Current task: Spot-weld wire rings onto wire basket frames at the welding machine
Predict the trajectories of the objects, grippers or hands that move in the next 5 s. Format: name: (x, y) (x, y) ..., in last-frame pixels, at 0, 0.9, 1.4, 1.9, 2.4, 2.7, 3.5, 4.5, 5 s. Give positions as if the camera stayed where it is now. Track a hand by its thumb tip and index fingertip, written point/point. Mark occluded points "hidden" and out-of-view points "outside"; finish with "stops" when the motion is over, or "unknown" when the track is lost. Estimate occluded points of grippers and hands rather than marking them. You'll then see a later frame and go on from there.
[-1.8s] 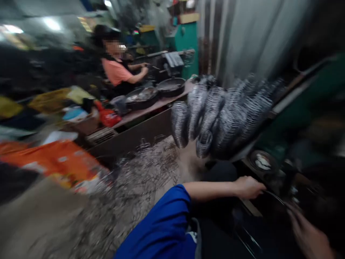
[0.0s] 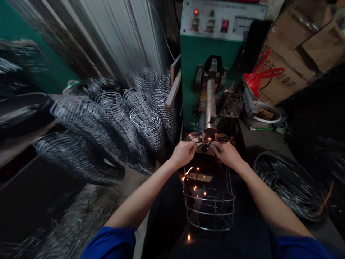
wire basket frame: (209, 189) (213, 205) (207, 176) (200, 167) (197, 165) (195, 160) (193, 148) (194, 146) (201, 188)
left hand: (194, 147)/(195, 151) (191, 165)/(193, 156) (203, 187)/(191, 169) (199, 179)/(186, 165) (195, 179)/(183, 164) (192, 174)/(181, 159) (190, 162)/(178, 150) (190, 164)/(176, 150) (189, 193)/(182, 181)
right hand: (211, 146)/(211, 149) (231, 168)/(225, 167) (301, 236)/(301, 243) (298, 235)/(296, 238) (215, 163)/(210, 163) (212, 160)/(206, 156) (205, 149)/(202, 148) (287, 199)/(283, 196) unknown

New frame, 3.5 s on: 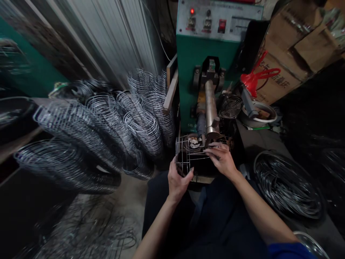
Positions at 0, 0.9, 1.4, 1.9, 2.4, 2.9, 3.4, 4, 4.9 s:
wire basket frame: (194, 153) (194, 150) (205, 195) (212, 221) (204, 192) (197, 170) (193, 159) (192, 164) (190, 154)
left hand: (191, 168)/(178, 155) (191, 170)/(176, 155) (192, 201)/(184, 188) (200, 254)/(196, 210) (194, 190)/(191, 182) (189, 172)/(187, 166) (183, 161)/(181, 156) (195, 178)/(175, 159) (191, 168)/(171, 151)
right hand: (207, 153)/(203, 152) (290, 200)/(285, 197) unknown

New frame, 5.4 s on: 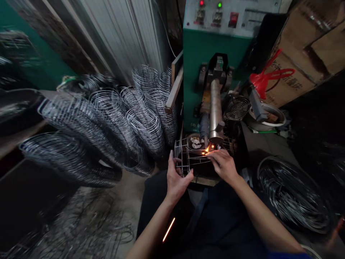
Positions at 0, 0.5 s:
right hand: (210, 157)/(205, 156) (214, 153)/(212, 152)

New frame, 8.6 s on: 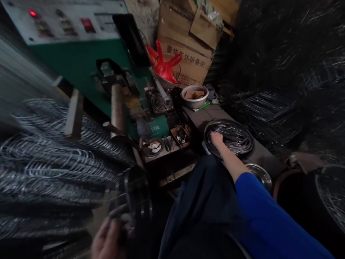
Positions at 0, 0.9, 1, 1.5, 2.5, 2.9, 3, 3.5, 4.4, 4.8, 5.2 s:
wire basket frame: hidden (140, 188) (138, 188) (132, 184) (129, 168) (130, 165) (130, 164) (130, 160) (129, 155) (130, 156) (133, 155)
wire ring: hidden (189, 145) (182, 148) (157, 168) (147, 159) (147, 156) (146, 154) (148, 153) (148, 148) (147, 149) (152, 144)
right hand: (211, 136)/(211, 136) (192, 144)/(191, 143) (188, 145)/(189, 146) (170, 156)/(182, 158) (155, 152)/(169, 152) (154, 148)/(168, 148) (154, 147)/(168, 147) (155, 144)/(168, 144) (154, 140)/(167, 140) (155, 139)/(167, 140) (169, 131)/(174, 133)

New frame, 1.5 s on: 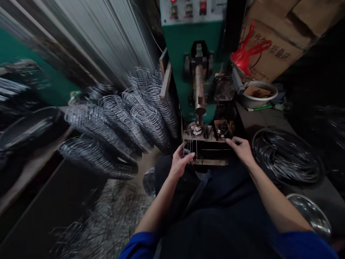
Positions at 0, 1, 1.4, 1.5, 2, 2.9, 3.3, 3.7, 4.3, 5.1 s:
wire basket frame: (191, 147) (192, 135) (193, 133) (193, 132) (193, 129) (193, 125) (194, 126) (195, 127) (195, 129) (198, 127)
wire ring: (210, 145) (204, 134) (204, 132) (204, 131) (205, 130) (206, 127) (204, 127) (210, 125) (211, 124) (213, 128)
left hand: (195, 153)/(189, 142) (196, 138)/(190, 131) (196, 136)/(190, 129) (196, 135)/(191, 129) (197, 132)/(192, 127) (197, 127)/(193, 123) (197, 128)/(193, 123) (199, 132)/(194, 126) (200, 133)/(194, 127) (201, 133)/(194, 131)
right hand: (227, 140)/(235, 147) (214, 132)/(223, 137) (214, 128)/(224, 133) (214, 127)/(224, 132) (215, 125)/(224, 130) (215, 121)/(224, 126) (215, 121)/(224, 126) (227, 119)/(229, 122) (263, 139)/(265, 137) (271, 139)/(275, 137)

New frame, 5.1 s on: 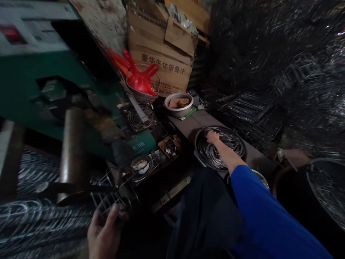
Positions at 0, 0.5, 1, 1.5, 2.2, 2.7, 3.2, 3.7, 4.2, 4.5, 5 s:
wire basket frame: (113, 196) (116, 196) (112, 199) (109, 201) (112, 198) (111, 199) (106, 204) (114, 221) (109, 218) (110, 216) (110, 213)
wire ring: (141, 176) (142, 173) (139, 176) (137, 179) (139, 175) (139, 175) (135, 178) (133, 196) (131, 198) (131, 195) (130, 193)
wire ring: hidden hidden hidden hidden hidden hidden (225, 146) (134, 186) (132, 187) (131, 185) (132, 182)
left hand: (120, 204)/(114, 201) (123, 204)/(114, 198) (121, 205)/(114, 199) (119, 205)/(115, 200) (120, 205)/(116, 199) (119, 206)/(115, 202) (117, 206)/(112, 200) (115, 232)/(110, 218) (113, 230)/(111, 216) (116, 226)/(112, 214) (116, 222)/(112, 210)
right hand: (207, 139)/(209, 134) (224, 152)/(218, 145) (221, 154)/(220, 144) (211, 148)/(214, 144) (212, 158)/(210, 152) (213, 149)/(214, 148) (232, 131)/(235, 131) (146, 173)/(163, 170) (141, 175)/(159, 170) (139, 174)/(158, 169) (140, 172)/(158, 168)

